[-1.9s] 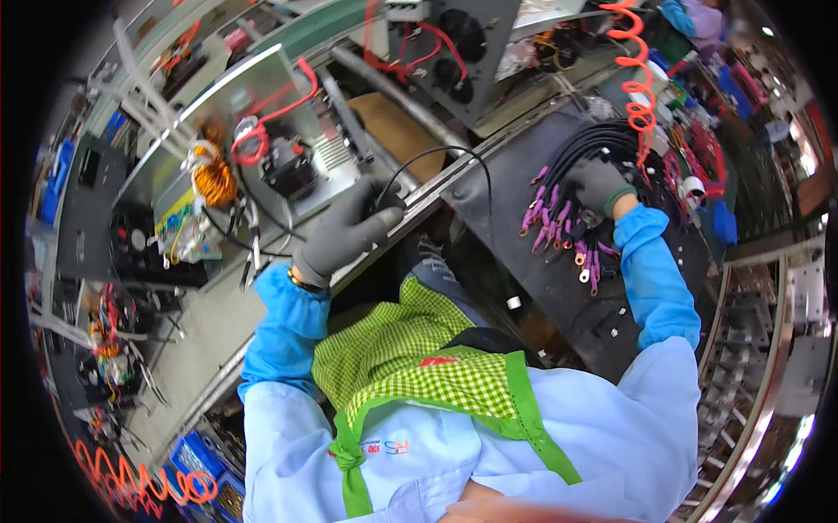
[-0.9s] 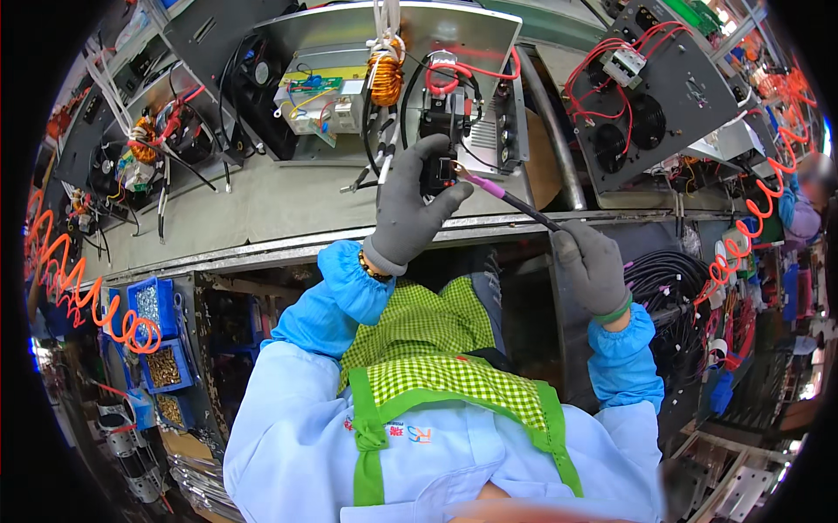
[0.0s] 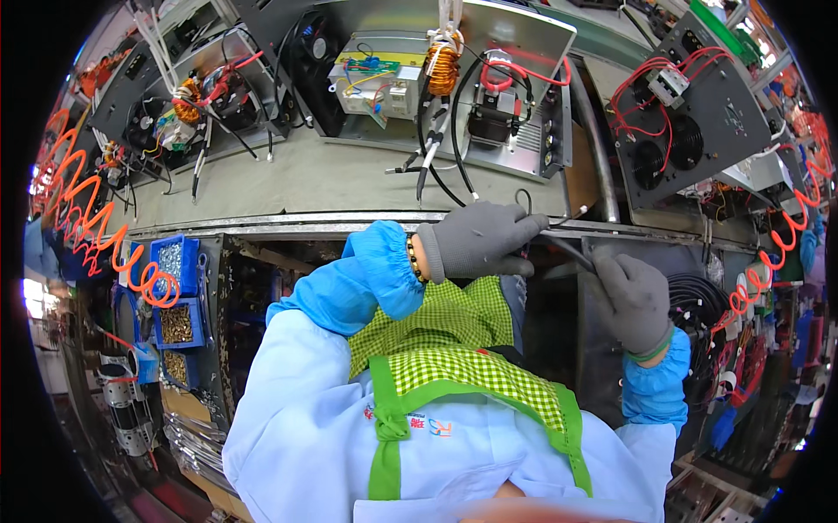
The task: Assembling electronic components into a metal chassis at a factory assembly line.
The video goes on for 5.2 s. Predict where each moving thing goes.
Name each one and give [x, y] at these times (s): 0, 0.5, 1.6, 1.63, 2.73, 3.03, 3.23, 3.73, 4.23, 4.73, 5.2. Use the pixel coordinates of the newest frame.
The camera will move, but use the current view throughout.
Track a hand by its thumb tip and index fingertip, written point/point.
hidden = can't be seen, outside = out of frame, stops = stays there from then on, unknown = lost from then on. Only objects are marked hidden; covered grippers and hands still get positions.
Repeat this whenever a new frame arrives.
small black sensor block with thin lead: [526, 242] [547, 260] [536, 133] [529, 132] [434, 129] [420, 129] [405, 133] [416, 141] [415, 143] [371, 152] [364, 155]
black cable with purple-sleeved ring terminals: [576, 255] [570, 260] [569, 129] [562, 127] [466, 124] [449, 121] [433, 125] [451, 135] [450, 137] [398, 145] [391, 151]
black pneumatic screwdriver: hidden hidden [154, 300] [158, 295] [152, 276] stops
left hand: [523, 273]/[540, 223] [532, 289]/[569, 222] [144, 327]/[134, 315] [150, 329]/[141, 314] [148, 303]/[138, 285] [173, 329]/[161, 314] [173, 321]/[162, 309] [166, 313]/[159, 310] [164, 316]/[162, 303] [170, 310]/[171, 305] [177, 328]/[175, 304]
right hand: [600, 272]/[606, 250] [575, 267]/[567, 243] [570, 141]/[551, 95] [565, 136]/[546, 90] [445, 117]/[437, 89] [427, 120]/[425, 89] [413, 123]/[408, 91] [429, 136]/[420, 102] [431, 136]/[425, 104] [378, 145]/[375, 116] [369, 145]/[365, 117]

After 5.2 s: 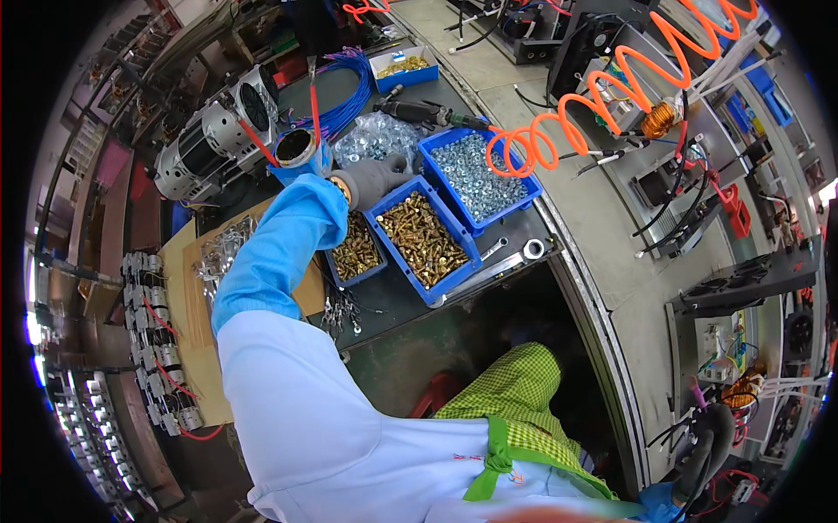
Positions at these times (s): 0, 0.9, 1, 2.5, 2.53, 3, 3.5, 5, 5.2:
small black sensor block with thin lead: [702, 418] [705, 429] [705, 430] outside outside [713, 509] [716, 466] hidden hidden
black cable with purple-sleeved ring terminals: [710, 447] [713, 455] [713, 456] hidden hidden outside [693, 511] [697, 487] [701, 482]
clear plastic bag of nuts: [377, 141] [384, 155] [384, 155] [392, 150] [392, 150] [392, 150] hidden hidden hidden
left hand: [386, 195]/[415, 179] [372, 156]/[369, 148] [366, 142]/[364, 137] [657, 471]/[660, 468] [654, 488]/[654, 486] [655, 446]/[665, 446] [695, 433]/[700, 424] [696, 432]/[693, 428] [694, 429]/[692, 428]

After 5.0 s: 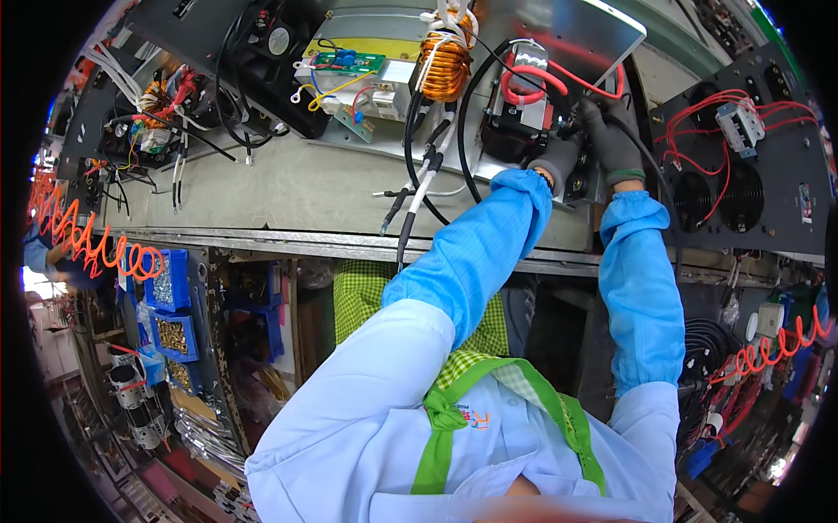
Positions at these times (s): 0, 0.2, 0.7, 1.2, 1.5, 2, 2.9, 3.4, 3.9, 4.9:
black cable with purple-sleeved ring terminals: [664, 190] [659, 180] [658, 172] [654, 176] [652, 174] [648, 170] [654, 156] [655, 184] [656, 185] [651, 127]
silver ratchet wrench: [207, 306] [207, 306] [207, 306] [207, 306] [207, 306] [207, 306] [207, 306] hidden hidden [207, 286]
left hand: [584, 135]/[583, 134] [580, 135]/[585, 135] [583, 142]/[584, 131] [578, 138]/[575, 137] [582, 162]/[580, 154] [580, 156]/[580, 152] [595, 154]/[594, 152] [585, 158]/[588, 143] [584, 160]/[587, 141] [219, 308]/[209, 301]
right hand: [588, 108]/[596, 97] [589, 100]/[597, 93] [600, 104]/[603, 96] [588, 103]/[597, 96] [580, 114]/[596, 99] [576, 110]/[594, 102] [591, 108]/[601, 99] [584, 113]/[600, 101] [586, 111]/[599, 102] [608, 96]/[608, 92]

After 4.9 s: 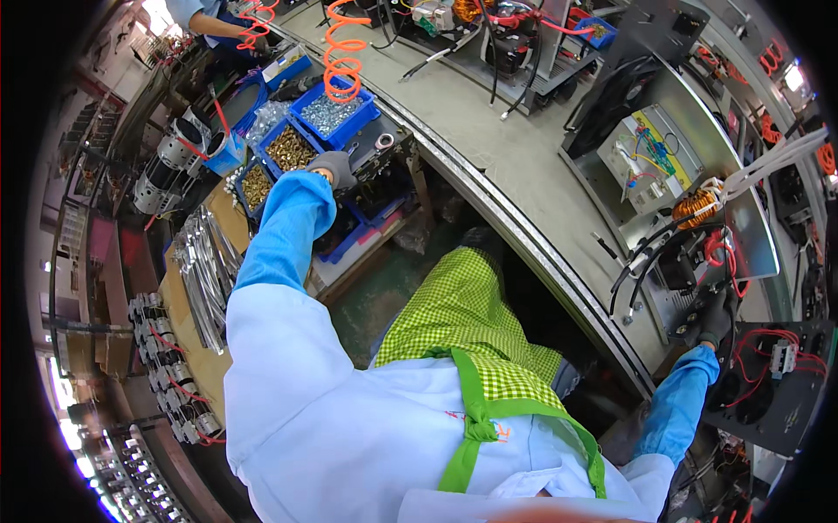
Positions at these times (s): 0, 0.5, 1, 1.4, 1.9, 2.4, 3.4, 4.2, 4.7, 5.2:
black cable with purple-sleeved ring terminals: [732, 327] [732, 335] [716, 356] [716, 363] [716, 362] [716, 351] [719, 354] [714, 361] [716, 362] [718, 353]
silver ratchet wrench: [364, 156] [358, 111] [659, 358] [702, 323] [692, 336] [701, 323] hidden hidden [707, 329] [714, 322]
left hand: [351, 181]/[342, 168] [355, 127]/[364, 136] [645, 352]/[641, 362] [684, 325]/[678, 330] [661, 366]/[672, 320] [672, 354]/[679, 342] [683, 359]/[682, 333] [664, 353]/[678, 349] [658, 358]/[658, 356] [668, 366]/[676, 313]

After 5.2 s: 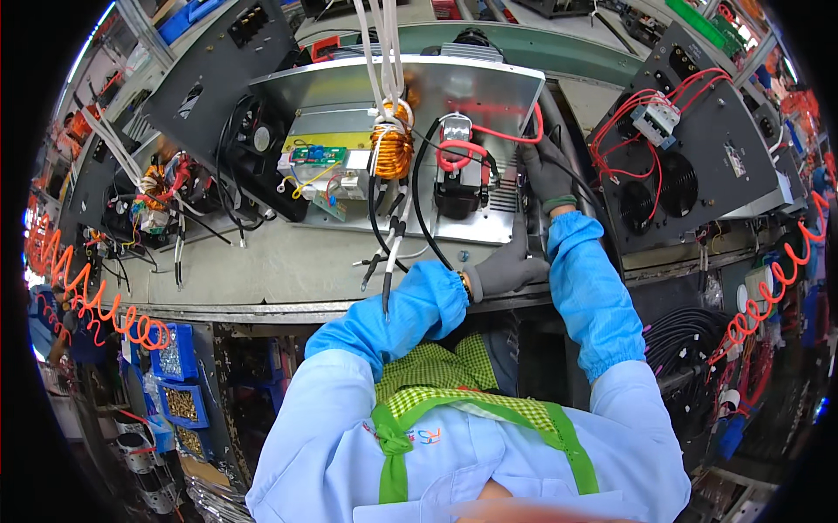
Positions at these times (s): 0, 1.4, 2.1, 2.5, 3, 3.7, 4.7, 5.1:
black cable with purple-sleeved ring terminals: [589, 194] [625, 177] [534, 175] [512, 171] [500, 184] [478, 206] stops
silver ratchet wrench: [521, 209] [517, 268] [511, 264] stops
pair of white-sleeved coil leads: [393, 50] [393, 50] [393, 50] [393, 50] [491, 17] [535, 99] [506, 94] [503, 100]
left hand: [546, 267]/[512, 214] [491, 291]/[496, 271] [511, 210]/[509, 189] [465, 215]/[469, 209] [536, 132]/[529, 85] [479, 108]/[473, 88] [476, 263]/[476, 259] [509, 235]/[516, 223]
right hand: [524, 143]/[530, 139] [604, 181]/[592, 183] [475, 234]/[479, 217] [495, 47]/[478, 6] [605, 2]/outside [627, 136]/[628, 118] [562, 166]/[544, 175] [539, 181]/[546, 161]

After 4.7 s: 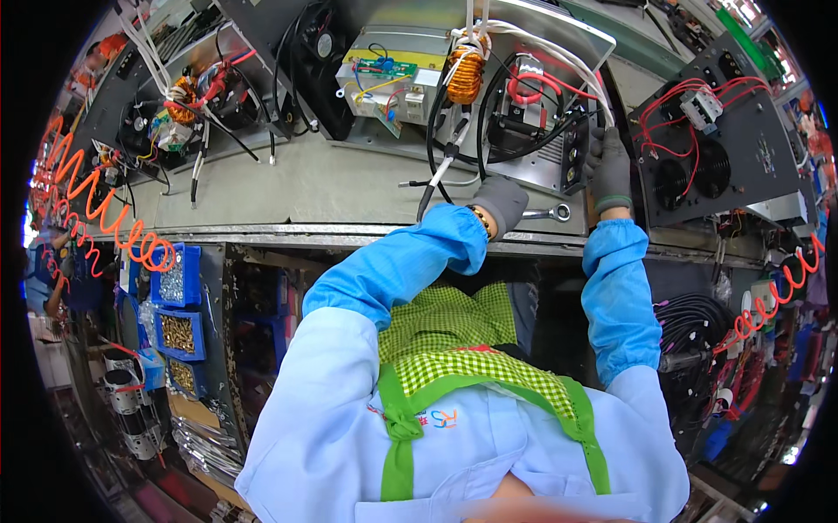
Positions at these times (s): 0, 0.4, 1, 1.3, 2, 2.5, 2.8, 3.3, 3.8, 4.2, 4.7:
pair of white-sleeved coil leads: [566, 55] [560, 60] [558, 66] [564, 64] [558, 58] [566, 60] [563, 61] [561, 62] [562, 63] [550, 54] [526, 43]
left hand: [515, 209]/[514, 206] [552, 185]/[560, 175] [569, 159]/[563, 154] [564, 155]/[560, 155] [563, 157]/[563, 149] [569, 151]/[563, 152] [569, 155]/[562, 158] [574, 162]/[574, 156] [570, 154]/[559, 158] [566, 152]/[567, 149] [539, 145]/[544, 145]
right hand: [611, 129]/[593, 135] [586, 140]/[594, 124] [585, 144]/[587, 132] [583, 141]/[585, 133] [577, 135]/[582, 129] [587, 135]/[588, 132] [585, 135]/[587, 127] [578, 137]/[581, 132] [579, 144]/[581, 136] [571, 134]/[574, 125] [553, 116]/[568, 114]

